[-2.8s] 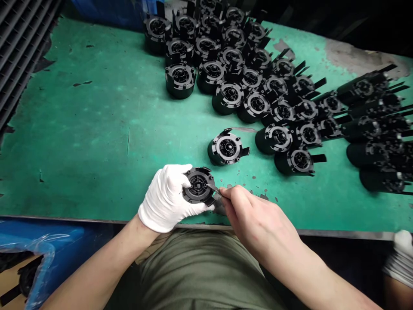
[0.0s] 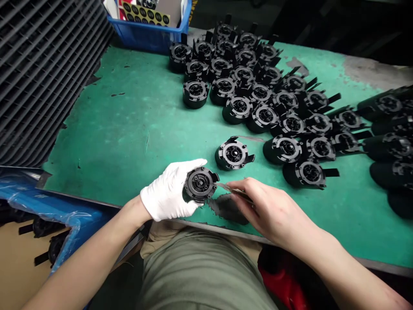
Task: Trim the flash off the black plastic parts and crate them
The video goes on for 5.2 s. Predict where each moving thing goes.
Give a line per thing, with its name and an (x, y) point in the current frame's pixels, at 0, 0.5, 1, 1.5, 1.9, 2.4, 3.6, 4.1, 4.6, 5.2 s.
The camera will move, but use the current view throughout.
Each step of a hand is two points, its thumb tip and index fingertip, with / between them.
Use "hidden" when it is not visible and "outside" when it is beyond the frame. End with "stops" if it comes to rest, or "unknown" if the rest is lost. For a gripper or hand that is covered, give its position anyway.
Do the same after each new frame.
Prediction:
round black plastic part: (201, 184) (200, 184) (200, 185) (200, 185) (195, 185) (196, 185) (192, 195) stops
slim metal trimming knife: (231, 190) (218, 189) (216, 190) (231, 188) (214, 176) (212, 178) (209, 191) (208, 191) (208, 193) (208, 195)
left hand: (202, 201)/(204, 162) (210, 201)/(197, 162) (211, 200)/(198, 163) (193, 197)/(204, 162) (201, 211)/(196, 160) (203, 208)/(198, 161) (195, 210)/(197, 172) (196, 209)/(198, 173) stops
right hand: (236, 199)/(230, 190) (229, 197)/(224, 192) (233, 202)/(220, 192) (237, 197)/(231, 189) (220, 183)/(217, 178) (221, 183)/(217, 180) (216, 196)/(219, 197) (216, 196)/(221, 201) (220, 201)/(221, 207) (222, 203)/(220, 209)

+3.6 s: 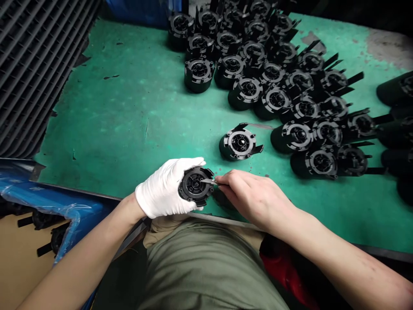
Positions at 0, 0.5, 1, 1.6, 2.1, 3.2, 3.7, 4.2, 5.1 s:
round black plastic part: (196, 186) (196, 186) (196, 186) (195, 186) (196, 186) (202, 188) (202, 189) (202, 188) (204, 183)
slim metal trimming knife: (214, 182) (213, 182) (213, 183) (213, 186) (212, 188) (221, 189) (220, 188) (220, 189) (231, 181)
left hand: (199, 202)/(201, 162) (200, 200)/(202, 162) (199, 198)/(202, 163) (200, 198)/(203, 164) (201, 198)/(203, 164) (206, 212)/(212, 167) (204, 210)/(211, 167) (205, 208)/(211, 166) (216, 210)/(204, 159)
right hand: (221, 187)/(224, 188) (222, 187)/(227, 192) (226, 192)/(227, 198) (228, 194)/(226, 200) (228, 200)/(222, 203) (234, 195)/(231, 192) (239, 197)/(234, 200) (239, 198)/(235, 200) (242, 190)/(239, 183)

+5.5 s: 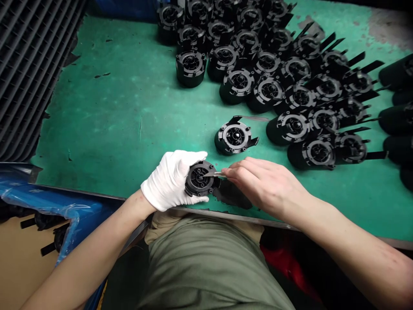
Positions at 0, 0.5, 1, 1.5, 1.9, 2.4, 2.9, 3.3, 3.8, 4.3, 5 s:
round black plastic part: (201, 178) (201, 178) (201, 179) (198, 171) (200, 172) (199, 172) (200, 173) (200, 173) (197, 169) (201, 171) (203, 170)
slim metal trimming knife: (218, 174) (219, 173) (219, 173) (229, 158) (221, 171) (218, 169) (217, 169) (218, 172) (224, 177) (221, 168) (221, 173)
left hand: (210, 200)/(206, 155) (209, 199)/(205, 156) (210, 201)/(206, 155) (215, 196)/(193, 149) (217, 196)/(190, 158) (217, 195)/(190, 158) (217, 195)/(190, 158) (217, 195)/(190, 159) (217, 194)/(186, 161) (209, 200)/(199, 145) (210, 193)/(204, 144)
right hand: (233, 179)/(231, 177) (232, 179)/(234, 180) (236, 175)/(236, 181) (243, 169)/(236, 164) (232, 178)/(231, 175) (231, 175)/(230, 176) (233, 175)/(232, 177) (236, 180)/(234, 182) (236, 184)/(237, 186) (233, 176)/(236, 178) (238, 177)/(239, 182)

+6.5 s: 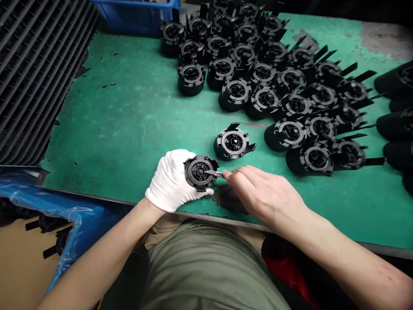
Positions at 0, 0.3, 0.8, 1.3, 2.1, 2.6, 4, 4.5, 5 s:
round black plastic part: (201, 172) (201, 172) (201, 173) (202, 174) (202, 174) (198, 174) (202, 176) (198, 172) (150, 137)
slim metal trimming knife: (219, 175) (218, 177) (225, 173) (221, 172) (220, 172) hidden (218, 180) (230, 183) (242, 183)
left hand: (215, 195)/(196, 159) (215, 196)/(196, 160) (209, 201)/(184, 166) (209, 200)/(209, 151) (209, 198)/(207, 151) (212, 199)/(189, 151) (214, 199)/(205, 162) (210, 195)/(194, 145) (165, 149)/(161, 114)

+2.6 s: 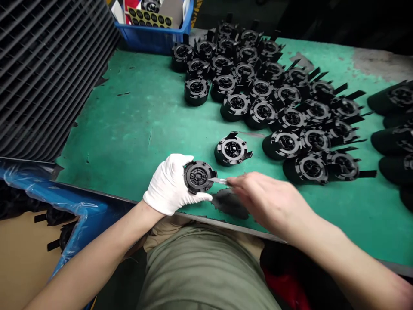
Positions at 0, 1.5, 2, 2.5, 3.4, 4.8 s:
round black plastic part: (199, 177) (202, 179) (199, 175) (158, 140) (167, 145) (203, 184)
slim metal trimming knife: hidden (217, 183) (228, 187) (240, 187) (243, 188) (227, 189)
left hand: (211, 201)/(191, 155) (213, 201)/(206, 166) (209, 197)/(197, 150) (171, 152)/(170, 121) (180, 160)/(163, 121) (215, 210)/(201, 159)

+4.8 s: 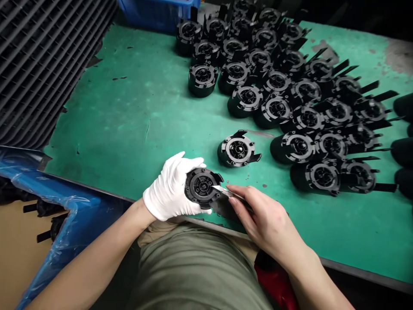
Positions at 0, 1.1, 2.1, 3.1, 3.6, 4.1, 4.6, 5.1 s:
slim metal trimming knife: (228, 193) (223, 191) (226, 197) (219, 190) (222, 196) (212, 192) (215, 194) (219, 192)
left hand: (213, 215)/(203, 160) (213, 212)/(206, 169) (211, 211)/(192, 182) (215, 209)/(210, 177) (213, 211)/(204, 174) (210, 209)/(196, 170) (211, 210)/(199, 173) (210, 210)/(198, 173)
right hand: (234, 203)/(228, 192) (235, 198)/(230, 196) (232, 210)/(228, 197) (238, 204)/(227, 198) (233, 208)/(227, 200) (231, 210)/(217, 195) (236, 208)/(220, 196) (243, 204)/(223, 195)

